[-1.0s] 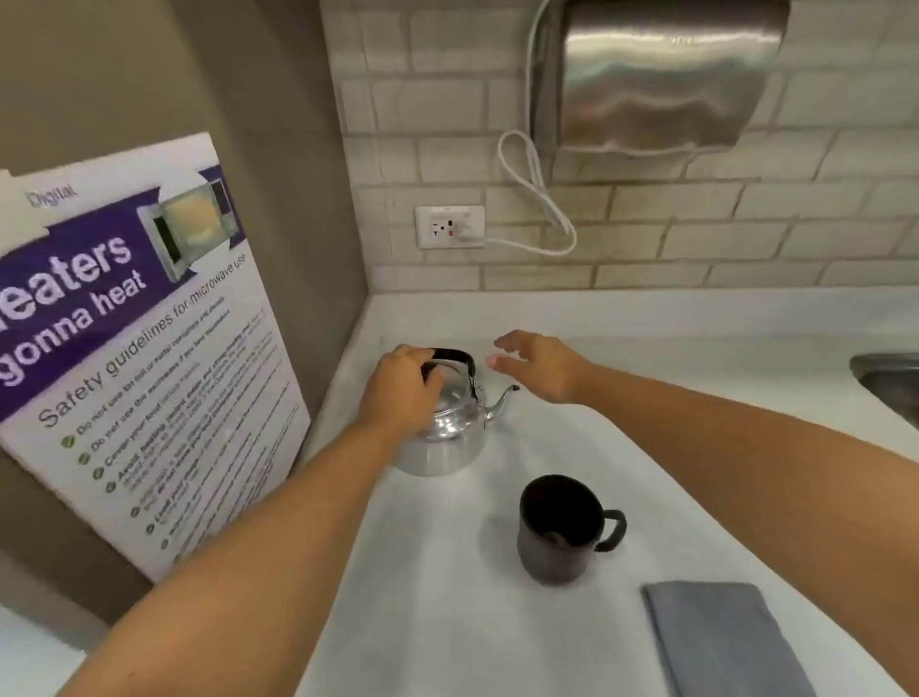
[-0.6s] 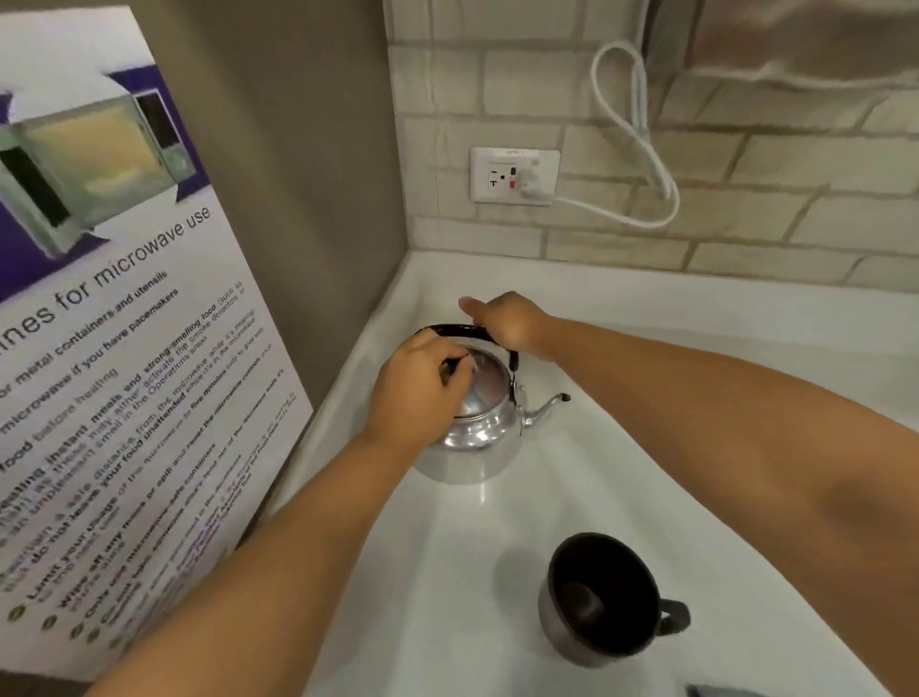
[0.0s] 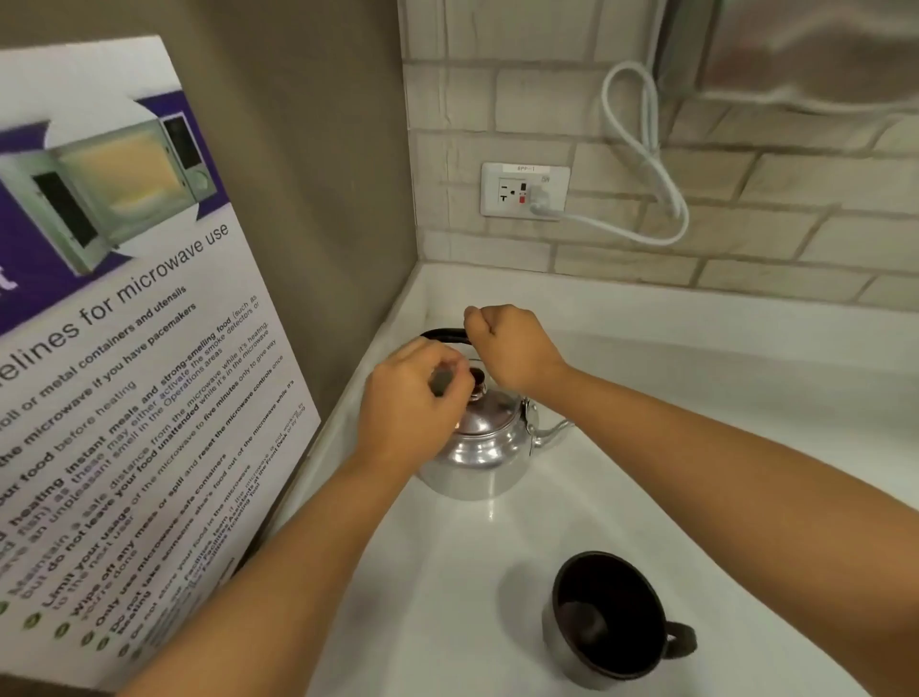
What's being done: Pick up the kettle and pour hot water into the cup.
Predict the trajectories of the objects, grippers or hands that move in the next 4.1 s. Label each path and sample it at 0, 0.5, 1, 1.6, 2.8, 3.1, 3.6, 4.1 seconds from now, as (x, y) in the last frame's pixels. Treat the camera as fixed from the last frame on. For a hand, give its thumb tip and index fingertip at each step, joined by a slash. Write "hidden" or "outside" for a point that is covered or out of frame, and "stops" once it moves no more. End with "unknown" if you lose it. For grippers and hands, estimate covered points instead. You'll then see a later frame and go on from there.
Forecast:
silver kettle with black handle: (475, 438) (464, 417) (409, 513) (417, 595) (433, 513) (439, 513) (432, 545) (435, 538)
left hand: (457, 362)/(463, 367) (411, 240)/(415, 312) (379, 314)/(356, 396) (449, 392)/(413, 470) (646, 355)/(552, 389) (670, 355)/(572, 390) (517, 359)/(455, 424) (392, 358)/(351, 422)
right hand: (471, 307)/(493, 346) (482, 222)/(485, 288) (666, 540)/(672, 598) (675, 572)/(673, 652) (666, 566)/(669, 636) (665, 567)/(675, 639) (666, 565)/(668, 635) (655, 543)/(663, 611)

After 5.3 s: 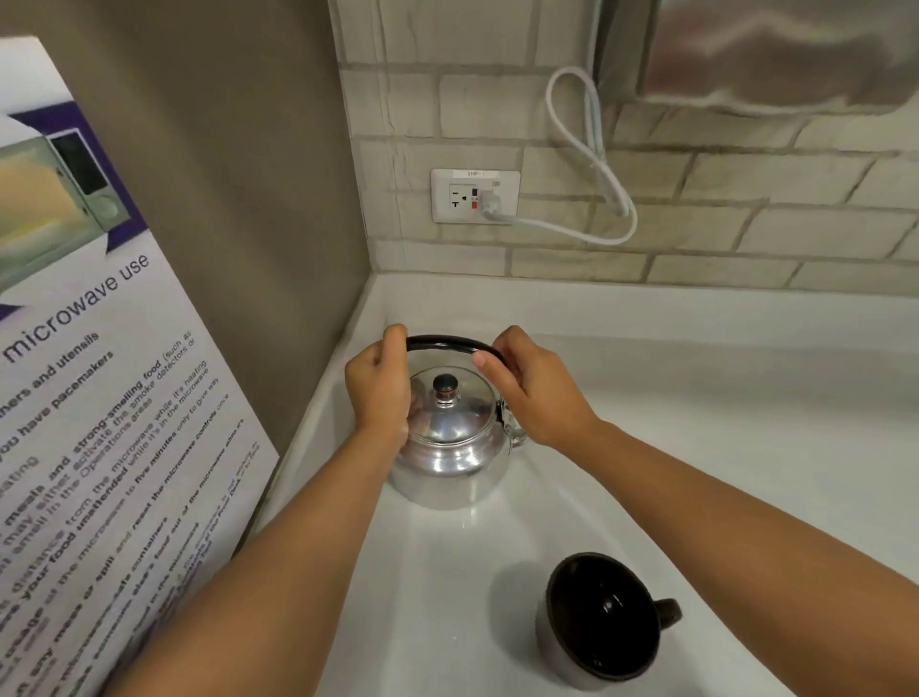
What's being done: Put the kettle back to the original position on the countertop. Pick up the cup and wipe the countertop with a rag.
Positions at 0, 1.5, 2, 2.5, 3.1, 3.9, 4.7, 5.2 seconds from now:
dark brown cup: (599, 621) (599, 621) (599, 621) (581, 590) (464, 513) (462, 545) (591, 583) (597, 597)
gray folded rag: outside outside outside (708, 631) (559, 538) (483, 650) outside outside
left hand: (400, 330)/(392, 371) (410, 313)/(394, 345) (622, 665)/(566, 521) (638, 657)/(574, 548) (520, 556)/(447, 458) (519, 589)/(446, 481) (636, 634)/(577, 520) (631, 651)/(590, 537)
right hand: (477, 352)/(498, 365) (499, 339)/(510, 359) (745, 618)/(712, 605) (709, 679)/(717, 601) (536, 579)/(533, 509) outside/(438, 645) outside/(714, 689) outside/(720, 692)

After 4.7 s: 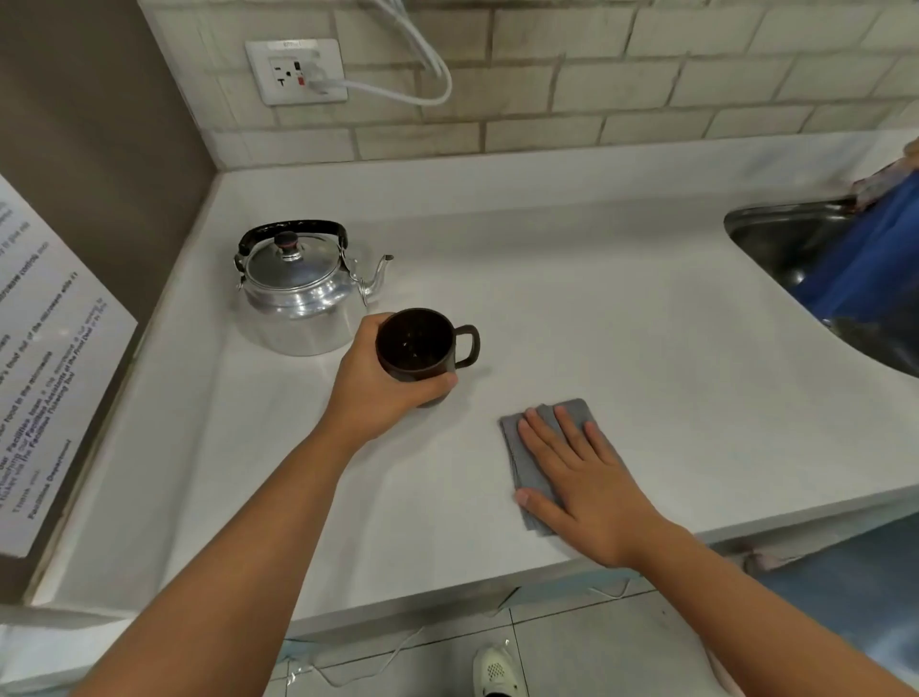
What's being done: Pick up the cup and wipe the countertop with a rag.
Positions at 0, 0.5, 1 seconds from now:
left hand: (456, 382)/(410, 320) (456, 396)/(425, 334) (434, 380)/(382, 291)

